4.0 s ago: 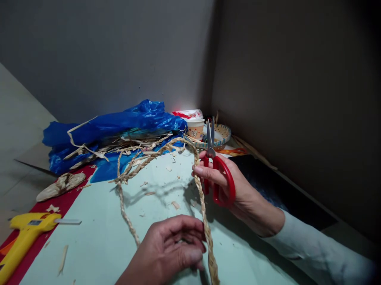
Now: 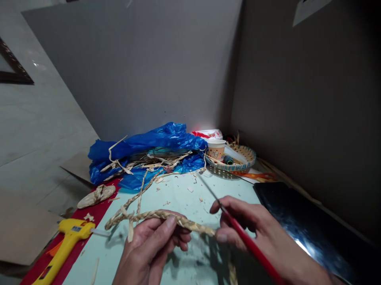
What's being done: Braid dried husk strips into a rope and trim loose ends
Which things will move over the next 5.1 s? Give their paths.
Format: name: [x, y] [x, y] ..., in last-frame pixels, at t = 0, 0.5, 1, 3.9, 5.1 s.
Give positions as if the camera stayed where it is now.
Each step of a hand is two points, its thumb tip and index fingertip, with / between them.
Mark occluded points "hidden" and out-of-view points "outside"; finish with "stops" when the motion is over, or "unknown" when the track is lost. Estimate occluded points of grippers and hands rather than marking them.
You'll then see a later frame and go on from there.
red-handled scissors: [229, 216] [226, 218] [215, 237] [232, 212] [225, 214]
braided husk rope: [164, 215] [172, 215] [162, 212] [174, 210] [174, 220]
right hand: [209, 234]/[216, 228] [206, 254]/[214, 226] [234, 250]/[222, 246] [225, 250]/[212, 217] [216, 248]/[214, 218]

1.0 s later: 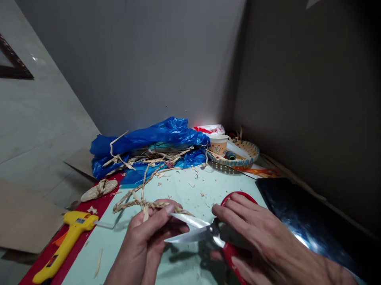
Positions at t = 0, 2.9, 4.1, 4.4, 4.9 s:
red-handled scissors: [217, 231] [236, 206] [228, 208] [231, 200] [231, 202]
braided husk rope: [164, 206] [176, 204] [176, 214] [173, 208] [168, 193]
left hand: [174, 207]/[179, 209] [163, 195]/[163, 191] [214, 264]/[217, 283] [193, 218]/[198, 226] [160, 189]/[166, 187]
right hand: [236, 244]/[224, 240] [228, 244]/[215, 211] [219, 241]/[216, 212] [219, 233]/[219, 208] [214, 230]/[222, 211]

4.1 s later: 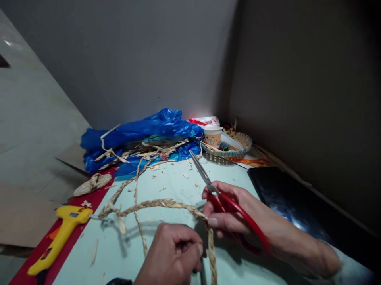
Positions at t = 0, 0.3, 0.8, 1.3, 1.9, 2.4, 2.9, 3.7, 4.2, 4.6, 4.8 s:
red-handled scissors: [218, 196] [220, 188] [220, 190] [224, 190] [219, 198] [213, 200] [211, 204] [211, 202] [210, 205] [209, 208] [208, 210]
braided husk rope: [167, 203] [164, 198] [159, 184] [162, 193] [175, 200] [168, 193] [159, 192] [157, 193] [159, 194] stops
left hand: [204, 247]/[207, 263] [185, 207]/[190, 213] [151, 181]/[157, 178] [163, 186]/[163, 186] [189, 201]/[191, 199] [168, 186]/[171, 178] [159, 181]/[160, 182] [157, 182]/[155, 185] unknown
right hand: [208, 227]/[207, 200] [208, 219]/[209, 196] [203, 217]/[212, 199] [216, 217]/[209, 197] [202, 238]/[209, 201] [197, 237]/[205, 211] [207, 218]/[208, 212] [222, 208]/[207, 194] [225, 211]/[206, 194] [220, 214]/[202, 194] [220, 217]/[205, 196]

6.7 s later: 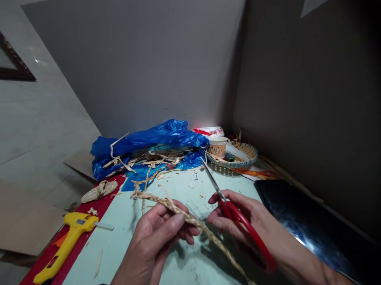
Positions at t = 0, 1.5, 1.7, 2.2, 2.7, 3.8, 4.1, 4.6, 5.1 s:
red-handled scissors: [227, 206] [220, 216] [219, 216] [219, 222] [211, 218] [212, 225] [213, 221] [211, 223] [212, 226]
braided husk rope: [182, 213] [190, 219] [189, 217] [177, 205] [167, 201] [163, 201] [160, 198] [161, 197] [162, 200]
left hand: [187, 211]/[190, 214] [198, 216]/[185, 203] [193, 213]/[182, 203] [177, 195]/[171, 195] [172, 193]/[170, 195] [169, 195]/[167, 191] [168, 192]/[166, 193] [167, 194]/[167, 188] [171, 199]/[171, 197]
right hand: [208, 224]/[211, 210] [211, 245]/[206, 219] [212, 248]/[206, 221] [215, 264]/[214, 232] [215, 234]/[206, 220] [229, 237]/[210, 212] [228, 231]/[210, 208] [227, 233]/[208, 211] [229, 239]/[209, 214]

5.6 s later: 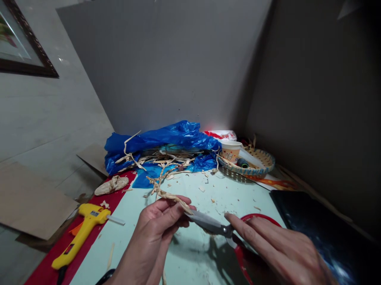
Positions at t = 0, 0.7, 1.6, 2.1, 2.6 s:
red-handled scissors: [231, 233] [231, 224] [241, 224] [245, 222] [252, 213]
braided husk rope: [180, 203] [187, 216] [193, 220] [194, 224] [196, 218]
left hand: [185, 202]/[188, 201] [217, 228]/[210, 216] [217, 228]/[217, 231] [220, 233]/[214, 234] [210, 222]/[206, 222]
right hand: [248, 241]/[229, 218] [217, 247]/[216, 221] [220, 247]/[229, 217] [222, 239]/[232, 217] [229, 227]/[235, 213]

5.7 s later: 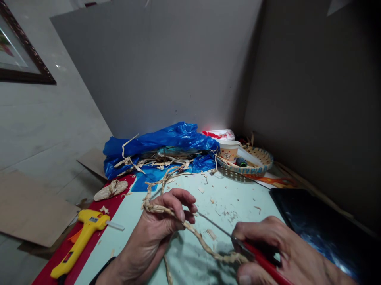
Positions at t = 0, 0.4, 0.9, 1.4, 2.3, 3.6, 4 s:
red-handled scissors: [241, 245] [250, 215] [238, 223] [237, 224] [242, 215] [242, 251] [240, 250]
braided husk rope: [176, 216] [184, 211] [188, 216] [195, 227] [197, 229] [179, 212] [179, 213]
left hand: [191, 217]/[183, 219] [201, 216]/[196, 213] [205, 218]/[203, 222] [218, 238]/[213, 238] [220, 232]/[216, 238] [194, 214]/[190, 216] [194, 214]/[189, 217]
right hand: [230, 266]/[253, 266] [229, 240]/[236, 228] [221, 262]/[225, 226] [223, 252]/[225, 217] [227, 240]/[230, 217] [233, 279]/[235, 257] [233, 277]/[241, 273]

